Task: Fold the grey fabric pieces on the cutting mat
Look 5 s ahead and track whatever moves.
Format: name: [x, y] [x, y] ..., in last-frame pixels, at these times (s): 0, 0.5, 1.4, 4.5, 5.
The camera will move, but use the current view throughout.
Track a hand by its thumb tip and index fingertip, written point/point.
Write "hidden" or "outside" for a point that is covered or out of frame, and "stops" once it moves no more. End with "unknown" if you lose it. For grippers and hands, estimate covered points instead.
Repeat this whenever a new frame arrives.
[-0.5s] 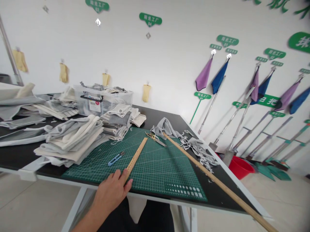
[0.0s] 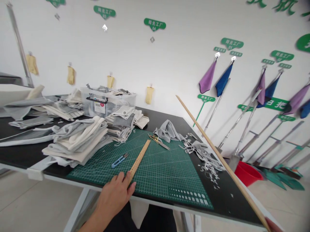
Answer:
long wooden ruler: hidden hidden [71, 116] [37, 114] [34, 95]
small grey fabric piece: [19, 111] [19, 111] [19, 111] [19, 111] [15, 72]

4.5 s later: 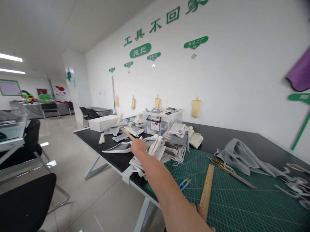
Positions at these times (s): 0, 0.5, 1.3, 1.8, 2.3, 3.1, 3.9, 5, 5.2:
long wooden ruler: [129, 135] [128, 123] [163, 107] [234, 125] [276, 157] outside hidden [273, 206] outside
small grey fabric piece: [113, 131] [117, 110] [140, 85] [197, 90] [221, 110] [240, 150] [230, 147] stops
right hand: [135, 144]/[135, 144] [137, 139]/[137, 140] [181, 133]/[179, 132] [284, 177]/[274, 168] outside unknown

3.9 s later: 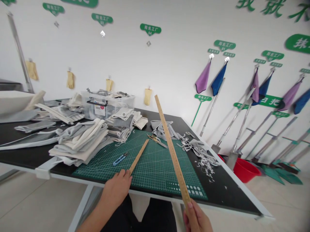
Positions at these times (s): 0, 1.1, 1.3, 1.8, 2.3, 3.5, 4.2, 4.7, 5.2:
long wooden ruler: hidden [163, 151] [187, 152] [203, 152] [199, 158] stops
large grey fabric piece: [162, 132] [162, 132] [162, 132] [162, 132] [162, 132] [162, 132] [166, 130] [167, 128] [169, 124]
blue thread snips: [120, 159] [120, 159] [120, 159] [120, 159] [120, 159] [121, 150] [118, 152] stops
left hand: [129, 177]/[129, 175] [140, 177]/[143, 172] [142, 183]/[143, 175] [145, 187]/[142, 172] [144, 187]/[143, 173] [122, 153]/[118, 153] stops

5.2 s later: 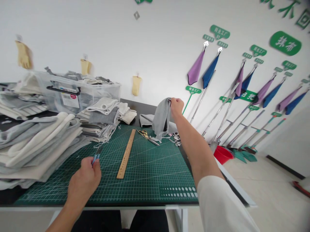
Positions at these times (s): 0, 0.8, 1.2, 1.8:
large grey fabric piece: [162, 119] [170, 141] [188, 191] [154, 201]
blue thread snips: [96, 157] [91, 158] [128, 208] [152, 209]
left hand: [98, 161]/[93, 162] [95, 160]/[87, 158] [136, 201]/[134, 190] [163, 202]/[150, 178]

